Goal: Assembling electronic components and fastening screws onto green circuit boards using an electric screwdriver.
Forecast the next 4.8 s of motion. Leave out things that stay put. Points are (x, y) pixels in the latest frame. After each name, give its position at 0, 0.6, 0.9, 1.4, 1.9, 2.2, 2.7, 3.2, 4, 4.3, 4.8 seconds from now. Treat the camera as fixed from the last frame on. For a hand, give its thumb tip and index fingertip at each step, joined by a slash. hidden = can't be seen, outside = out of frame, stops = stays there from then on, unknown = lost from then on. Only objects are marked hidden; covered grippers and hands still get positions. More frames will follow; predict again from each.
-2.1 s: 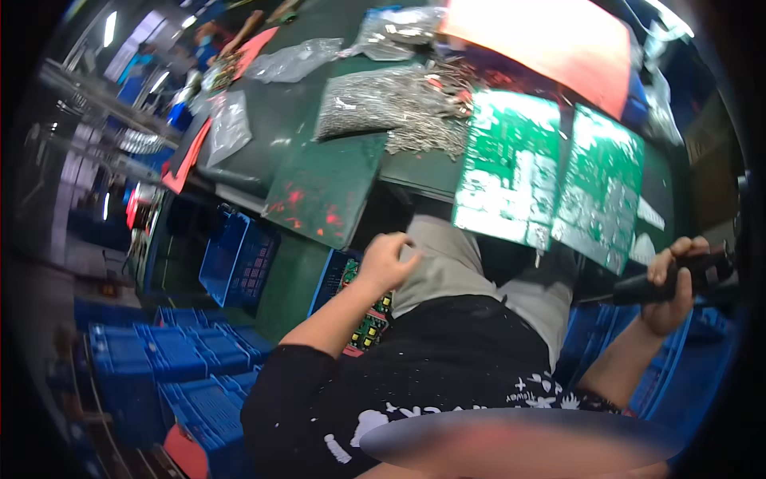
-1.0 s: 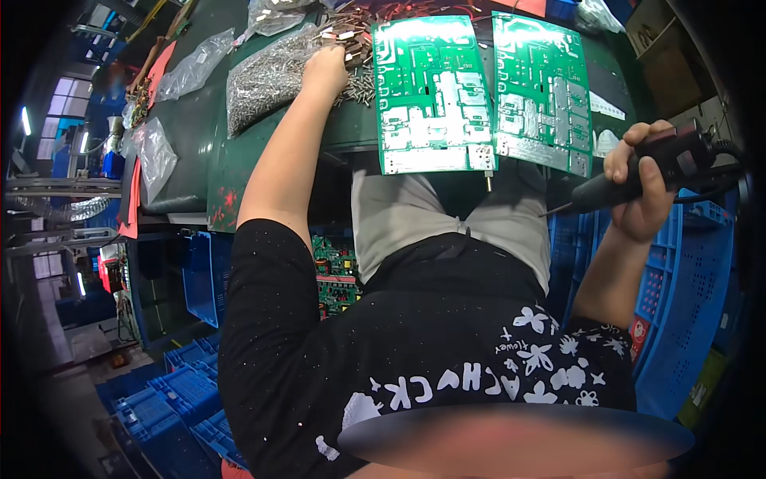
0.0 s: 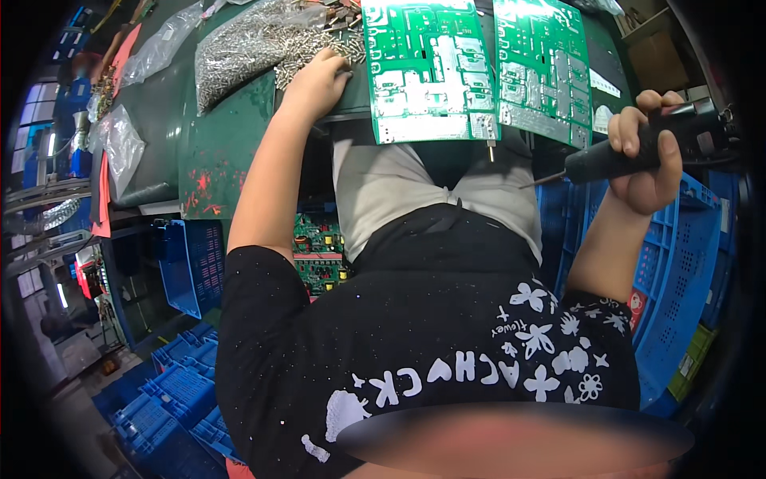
black electric screwdriver: (644, 144) (535, 114) (535, 109) (534, 109) (532, 107) (543, 90) (515, 70) (505, 70) (462, 62) (456, 59) (382, 46)
green circuit board: (429, 66) (429, 66) (429, 66) (429, 66) (429, 66) (429, 66) (429, 66) (429, 66) (425, 83) (425, 81) (421, 73)
metal terminal post: hidden hidden hidden hidden hidden hidden (379, 156) (391, 154) (389, 145) stops
small silver screw: hidden (413, 171) (414, 169) (415, 172) (415, 170) (401, 149) (396, 132) (397, 132) (389, 132) (391, 133) (378, 131)
left hand: (347, 74)/(344, 69) (400, 177)/(397, 169) (400, 177)/(397, 169) (401, 175)/(400, 164) (401, 176)/(397, 164) (360, 171)/(369, 162) (392, 166)/(392, 143) (410, 157)/(413, 161) (414, 152)/(417, 153) stops
right hand: (668, 147)/(662, 94) (612, 107)/(580, 32) (621, 107)/(586, 32) (622, 110)/(587, 34) (619, 110)/(582, 33) (636, 92)/(597, 16) (621, 83)/(552, 10) (613, 91)/(546, 14) (581, 69)/outside (563, 58)/outside (362, 7)/outside

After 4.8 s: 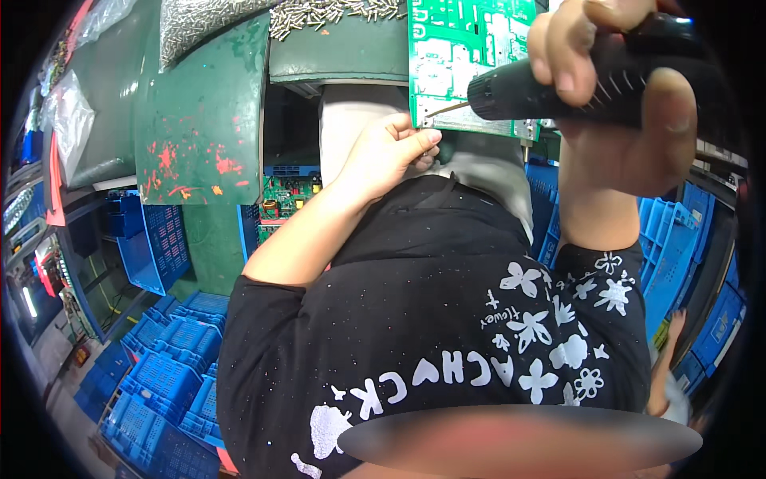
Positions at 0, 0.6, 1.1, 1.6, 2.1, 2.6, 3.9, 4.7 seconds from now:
black electric screwdriver: (598, 84) (595, 77) (594, 78) (609, 77) (692, 153) (674, 196) (668, 212) (676, 228)
left hand: (439, 136)/(439, 133) (442, 133)/(439, 132) (440, 135)/(440, 134) (437, 132)/(438, 129) (381, 125)/(375, 110) outside outside outside

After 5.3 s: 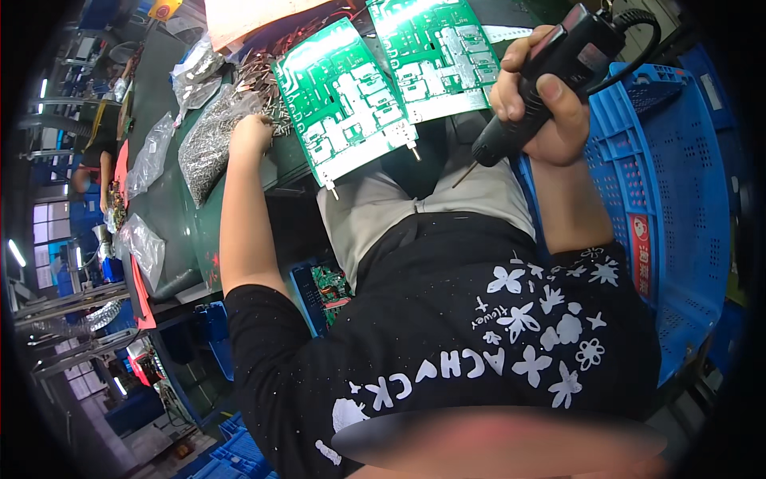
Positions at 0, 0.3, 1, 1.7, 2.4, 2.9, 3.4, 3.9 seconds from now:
black electric screwdriver: (548, 86) (529, 83) (539, 85) (526, 112) (524, 107) (546, 73) (574, 44) (583, 46)
metal terminal post: hidden hidden hidden hidden hidden hidden (497, 152) (507, 121)
small silver screw: hidden hidden (337, 167) (431, 191) (436, 182) (463, 138) (497, 81) (496, 78)
left hand: (267, 128)/(268, 122) (270, 134)/(270, 130) (335, 173)/(336, 160) (436, 197)/(429, 188) (445, 186)/(424, 185) (483, 146)/(473, 136) (499, 160)/(503, 146) (515, 127)/(517, 130)
right hand: (554, 88)/(527, 34) (539, 81)/(512, 31) (580, 78)/(536, 18) (622, 86)/(560, 13) (615, 93)/(553, 3) (599, 39)/outside (609, 4)/outside (618, 14)/outside

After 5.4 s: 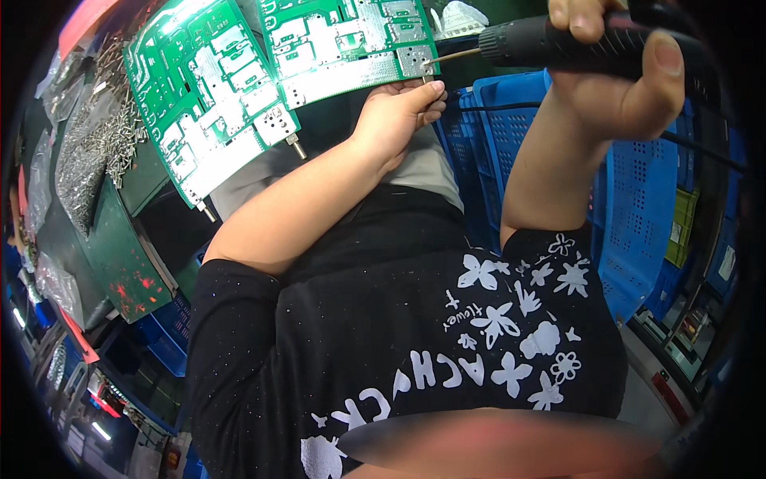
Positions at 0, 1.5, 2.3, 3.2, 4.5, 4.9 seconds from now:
black electric screwdriver: (586, 48) outside outside (592, 23) (578, 44) (573, 37)
green circuit board: (345, 36) (345, 32) (349, 29) (326, 7) stops
metal terminal post: (427, 80) (428, 79) (431, 79) (410, 95) stops
left hand: (438, 85)/(437, 85) (439, 86)/(437, 84) (445, 86)/(442, 85) (389, 150)/(375, 133) (121, 93)/(117, 84) (122, 92)/(123, 85)

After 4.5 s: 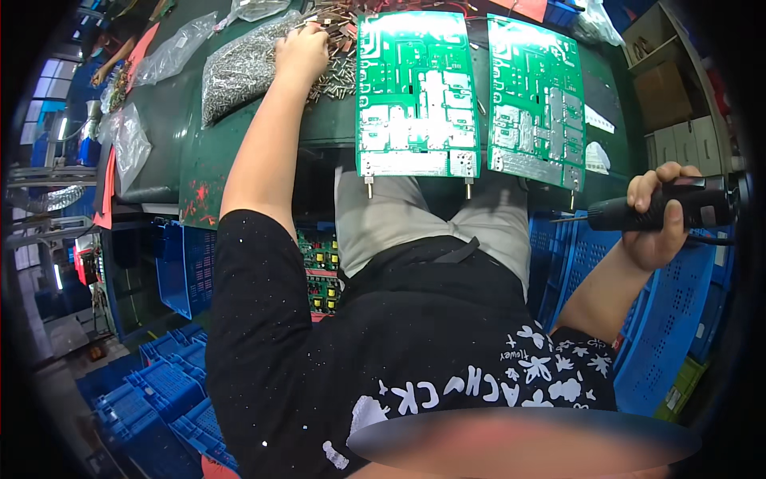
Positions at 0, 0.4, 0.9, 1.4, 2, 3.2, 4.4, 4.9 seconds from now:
black electric screwdriver: (662, 206) (661, 201) (661, 209) (662, 213) (643, 224) (644, 213) (619, 167) (610, 163)
green circuit board: (536, 102) (536, 102) (536, 102) (536, 102) (536, 102) (536, 102) (536, 102) (535, 135)
small silver screw: hidden hidden hidden hidden (470, 219) (496, 205) (513, 161) (506, 159)
left hand: (326, 44)/(326, 34) (323, 43)/(325, 39) (321, 86)/(314, 82) (328, 98)/(327, 91) (464, 223)/(463, 216) (472, 219)/(488, 216) (494, 187)/(500, 189) (492, 188)/(496, 186)
right hand: (674, 214)/(682, 168) (675, 205)/(683, 160) (676, 211)/(683, 165) (679, 222)/(685, 171) (711, 266)/(715, 191) (703, 246)/(702, 166) (684, 194)/(673, 119) (682, 219)/(649, 128)

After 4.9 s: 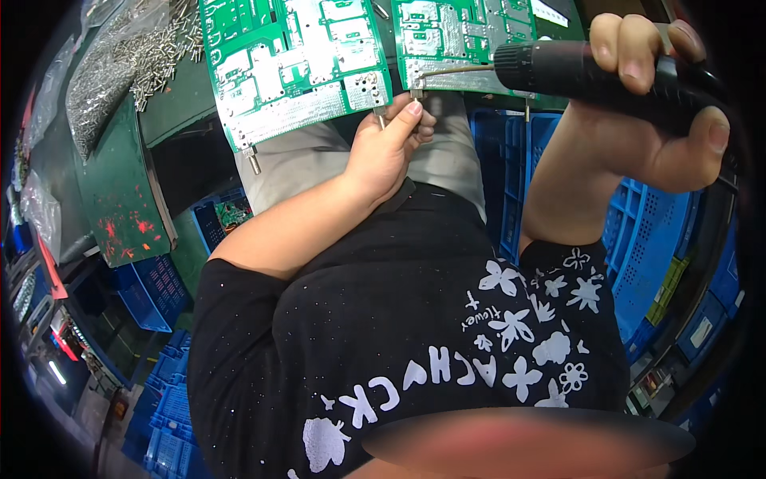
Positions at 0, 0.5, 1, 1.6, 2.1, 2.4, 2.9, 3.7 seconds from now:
black electric screwdriver: (604, 77) (599, 71) (568, 24) (563, 26) (587, 21) (583, 1) (587, 20) (539, 18)
green circuit board: (462, 31) (462, 29) (452, 24) (451, 21) (461, 19) (463, 20) (472, 21) (438, 26)
metal terminal post: (416, 95) (420, 96) (420, 96) (420, 96) (432, 99) (432, 97) (438, 96) (415, 93)
small silver screw: (419, 78) (414, 78) (406, 83) (399, 84) (416, 91) (424, 93) (444, 100) (437, 97)
left hand: (414, 106)/(420, 102) (418, 107)/(424, 100) (419, 106)/(428, 103) (419, 106)/(428, 102) (429, 106)/(439, 106) (431, 106)/(443, 104) (434, 105)/(444, 99) (417, 102)/(425, 101)

